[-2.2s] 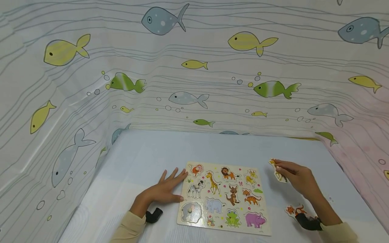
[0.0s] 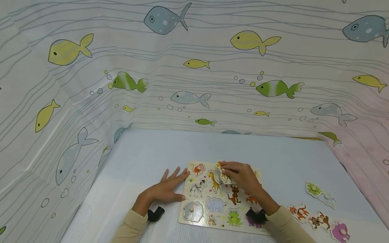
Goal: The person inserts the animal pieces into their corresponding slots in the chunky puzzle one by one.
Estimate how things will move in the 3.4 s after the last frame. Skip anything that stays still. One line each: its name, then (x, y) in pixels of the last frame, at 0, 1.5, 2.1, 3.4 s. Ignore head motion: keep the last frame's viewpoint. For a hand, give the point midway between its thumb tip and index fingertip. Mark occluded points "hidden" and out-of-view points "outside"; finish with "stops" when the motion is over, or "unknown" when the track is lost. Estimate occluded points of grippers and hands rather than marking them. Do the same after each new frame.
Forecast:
yellow giraffe puzzle piece: (224, 175) (215, 182) stops
right hand: (218, 171) (210, 178) (209, 179) (218, 176)

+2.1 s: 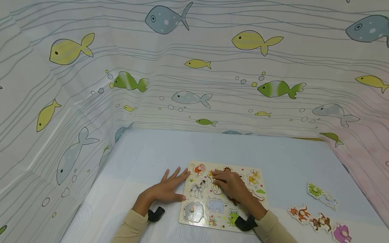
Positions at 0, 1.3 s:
right hand: (209, 179) (218, 177)

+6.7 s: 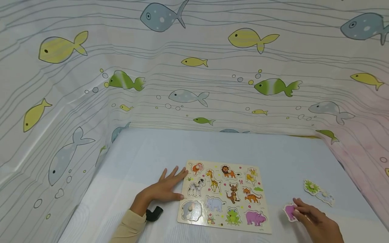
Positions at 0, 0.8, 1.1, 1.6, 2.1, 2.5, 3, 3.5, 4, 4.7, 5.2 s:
purple hippo puzzle piece: (293, 213) (271, 211) (268, 211) (260, 211) (256, 213) (255, 213) (254, 214) stops
right hand: (289, 209) (268, 208) (265, 209) (258, 209) (255, 211) (253, 211) (252, 212) (251, 212) (250, 216) stops

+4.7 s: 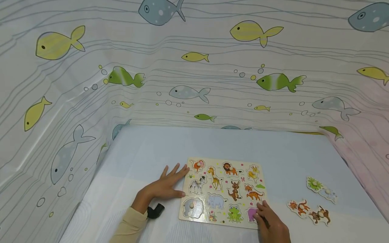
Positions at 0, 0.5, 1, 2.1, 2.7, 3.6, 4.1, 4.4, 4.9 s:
right hand: (253, 214) (252, 214) (252, 213) (282, 200) (317, 199) (318, 179) (312, 179) (311, 180) (306, 180)

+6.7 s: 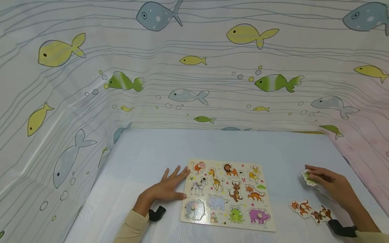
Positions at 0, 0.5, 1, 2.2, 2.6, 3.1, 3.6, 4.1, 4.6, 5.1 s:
green frog puzzle piece: (309, 178) (297, 179) (280, 182) (262, 193) (258, 194) (253, 196) (247, 201) (243, 204) (241, 206) (236, 211)
right hand: (307, 176) (295, 178) (278, 181) (259, 192) (255, 194) (249, 196) (244, 200) (240, 202) (237, 205) (231, 210)

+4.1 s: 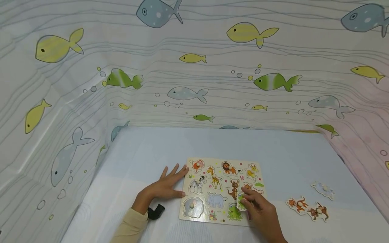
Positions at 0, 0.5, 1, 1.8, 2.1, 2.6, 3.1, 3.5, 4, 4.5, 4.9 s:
green frog puzzle piece: (242, 202) (239, 204) (235, 209) (233, 212) stops
right hand: (239, 199) (236, 202) (230, 208) (228, 211) (228, 214) (228, 215) (227, 213) (229, 208) (255, 196) (288, 187) (308, 180)

